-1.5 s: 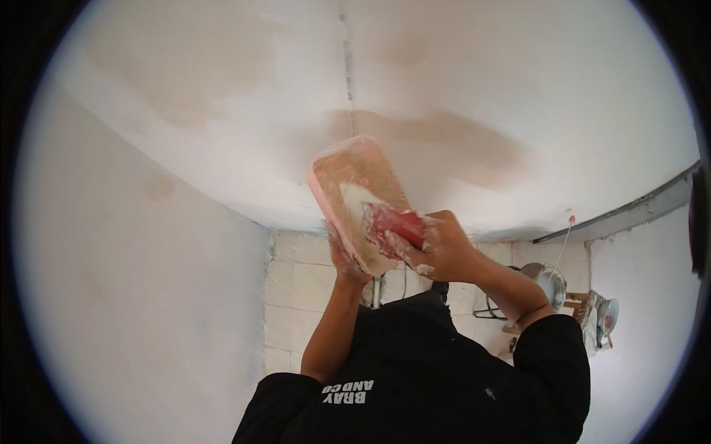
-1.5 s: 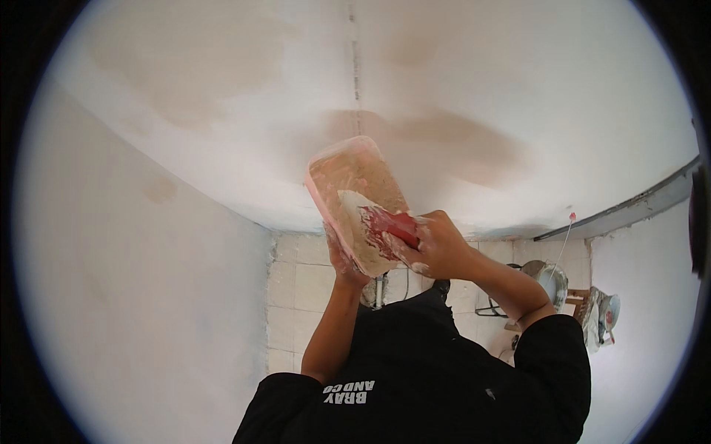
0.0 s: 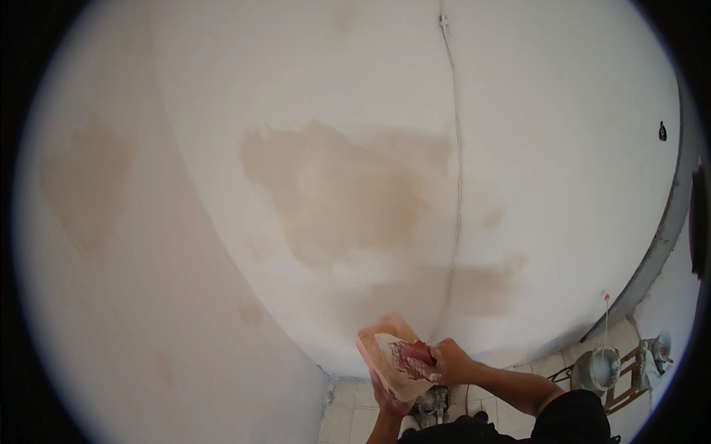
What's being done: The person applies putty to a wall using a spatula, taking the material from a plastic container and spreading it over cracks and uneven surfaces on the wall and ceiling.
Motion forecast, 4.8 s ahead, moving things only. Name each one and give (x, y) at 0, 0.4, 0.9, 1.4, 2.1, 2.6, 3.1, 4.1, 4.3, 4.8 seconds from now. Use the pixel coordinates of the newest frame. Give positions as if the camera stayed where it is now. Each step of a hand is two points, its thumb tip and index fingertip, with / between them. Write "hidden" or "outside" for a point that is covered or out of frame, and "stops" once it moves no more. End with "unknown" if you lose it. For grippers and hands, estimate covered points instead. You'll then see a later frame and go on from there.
pink plastic putty container: (394, 356) (401, 348) (424, 345) (462, 316) (490, 307) (494, 308) (501, 312) (491, 310) (481, 308) (447, 314)
red putty spatula: (405, 352) (417, 356) (440, 335) (492, 303) (520, 294) (515, 298) (526, 287) (518, 280) (493, 306) (452, 311)
left hand: (370, 372)/(397, 353) (372, 366)/(398, 348) (391, 361)/(418, 348) (436, 327)/(461, 312) (467, 317)/(483, 301) (472, 319)/(491, 306) (476, 321)/(493, 309) (467, 315)/(482, 304) (457, 318)/(476, 305) unknown
right hand: (417, 370)/(427, 363) (420, 372)/(423, 361) (449, 356)/(456, 346) (493, 321)/(495, 319) (527, 310)/(524, 299) (523, 317)/(519, 309) (535, 309)/(534, 297) (524, 300)/(525, 294) (507, 318)/(505, 311) (470, 326)/(464, 309)

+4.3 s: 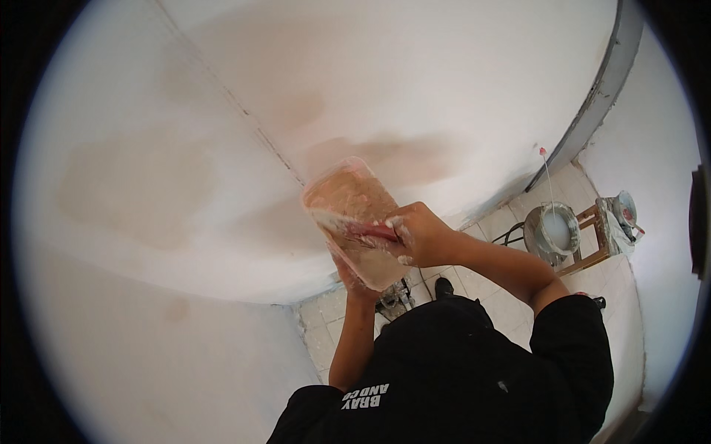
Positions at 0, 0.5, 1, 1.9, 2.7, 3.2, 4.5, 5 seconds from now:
pink plastic putty container: (358, 223) (317, 246) (278, 269) (305, 239) (365, 204) (394, 194) (401, 194) (401, 195)
red putty spatula: (359, 230) (307, 255) (301, 279) (332, 242) (396, 209) (421, 195) (406, 180) (412, 165)
right hand: (385, 241)/(380, 231) (338, 266)/(319, 249) (323, 291)/(322, 279) (352, 258)/(356, 251) (415, 232)/(410, 219) (442, 221)/(440, 205) (432, 204)/(427, 186) (436, 191)/(430, 174)

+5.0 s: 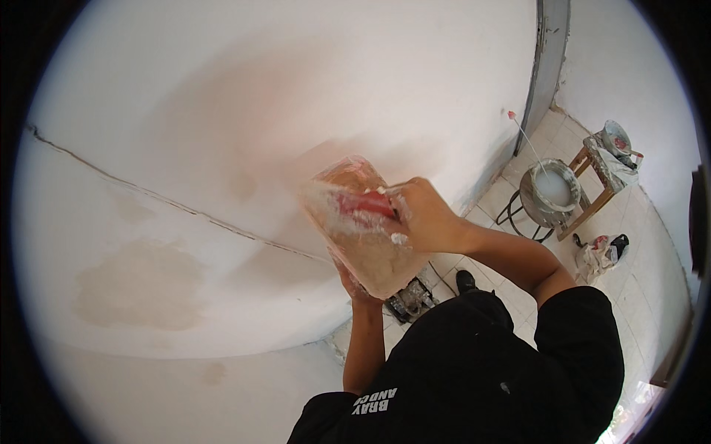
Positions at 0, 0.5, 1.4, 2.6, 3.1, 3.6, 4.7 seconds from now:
pink plastic putty container: (366, 226) (362, 227) (346, 229) (327, 241) (328, 243) (328, 255) (325, 254)
red putty spatula: (352, 205) (349, 192) (371, 242) (350, 255) (342, 238) (342, 229) (339, 257)
left hand: (333, 257)/(352, 229) (329, 256)/(353, 224) (322, 265)/(339, 229) (310, 278)/(320, 242) (310, 282)/(319, 246) (311, 291)/(317, 256) (310, 290)/(316, 255)
right hand: (384, 222)/(373, 207) (376, 214)/(369, 197) (402, 254)/(403, 243) (373, 262)/(366, 249) (364, 254)/(360, 240) (357, 246)/(365, 235) (369, 270)/(369, 258)

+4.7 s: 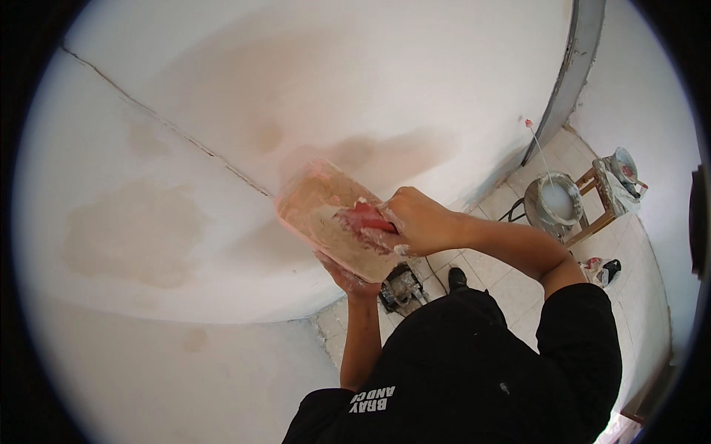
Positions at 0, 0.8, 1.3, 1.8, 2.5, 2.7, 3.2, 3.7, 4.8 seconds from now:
pink plastic putty container: (339, 220) (332, 226) (305, 264) (284, 311) (276, 314) (276, 309) (276, 312) (281, 320) (279, 321)
red putty spatula: (358, 221) (354, 210) (309, 283) (282, 293) (276, 312) (278, 328) (291, 328) (276, 310) (264, 321)
left hand: (319, 254)/(329, 220) (310, 261)/(321, 222) (295, 299)/(305, 267) (272, 346)/(274, 308) (269, 348)/(270, 312) (269, 344)/(273, 309) (270, 347)/(275, 311) (274, 354)/(275, 318) (271, 353)/(271, 319)
right hand: (387, 238)/(388, 226) (375, 227)/(383, 216) (333, 300)/(339, 287) (305, 314)/(316, 300) (297, 331)/(307, 320) (297, 344)/(306, 334) (311, 335)/(311, 323) (295, 324)/(305, 313) (286, 324)/(281, 311)

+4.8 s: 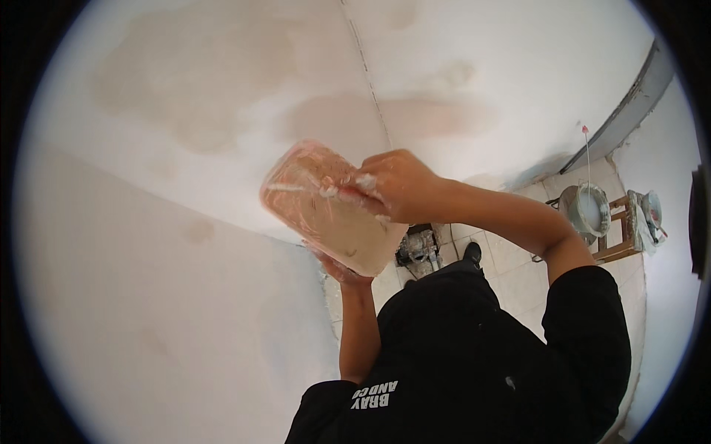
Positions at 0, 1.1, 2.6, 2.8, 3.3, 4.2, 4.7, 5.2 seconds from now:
pink plastic putty container: (331, 209) (335, 202) (332, 196) (339, 197) (338, 193) (334, 202) (331, 208) (338, 211)
red putty spatula: (328, 192) (354, 173) (340, 218) (351, 175) (347, 198) (357, 186) (346, 247) (348, 200)
left hand: (308, 245)/(320, 206) (309, 239)/(323, 201) (309, 237)/(322, 199) (309, 235)/(323, 198) (313, 231)/(323, 195) unknown
right hand: (357, 200)/(353, 185) (367, 207)/(360, 181) (373, 225)/(355, 207) (375, 200)/(362, 181) (376, 218)/(359, 200) (381, 222)/(359, 188) (383, 253)/(349, 228) (378, 222)/(349, 186)

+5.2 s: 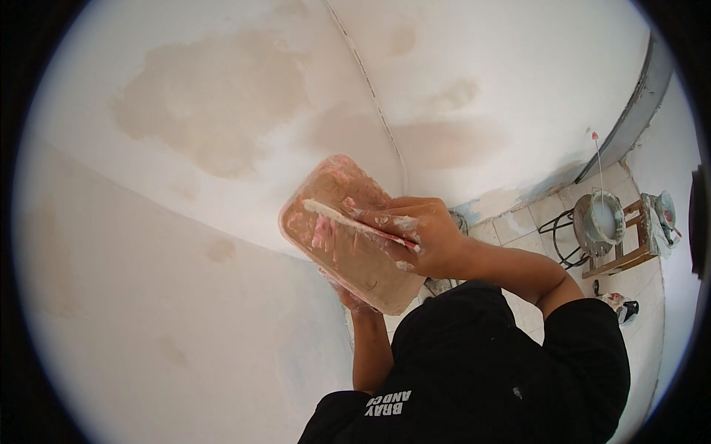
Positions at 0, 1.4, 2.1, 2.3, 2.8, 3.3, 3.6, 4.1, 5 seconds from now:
pink plastic putty container: (351, 234) hidden hidden hidden hidden hidden (349, 235) (365, 229) (361, 215)
red putty spatula: (358, 225) (337, 236) (356, 237) (345, 209) (388, 220) (378, 235) (360, 261) (370, 214) (375, 184)
right hand: (387, 244)/(358, 213) (376, 244)/(362, 232) (391, 257)/(382, 241) (376, 237)/(367, 218) (408, 250)/(401, 227) (401, 261)/(383, 237) (396, 273)/(394, 260) (410, 227)/(398, 210) (405, 197)/(406, 181)

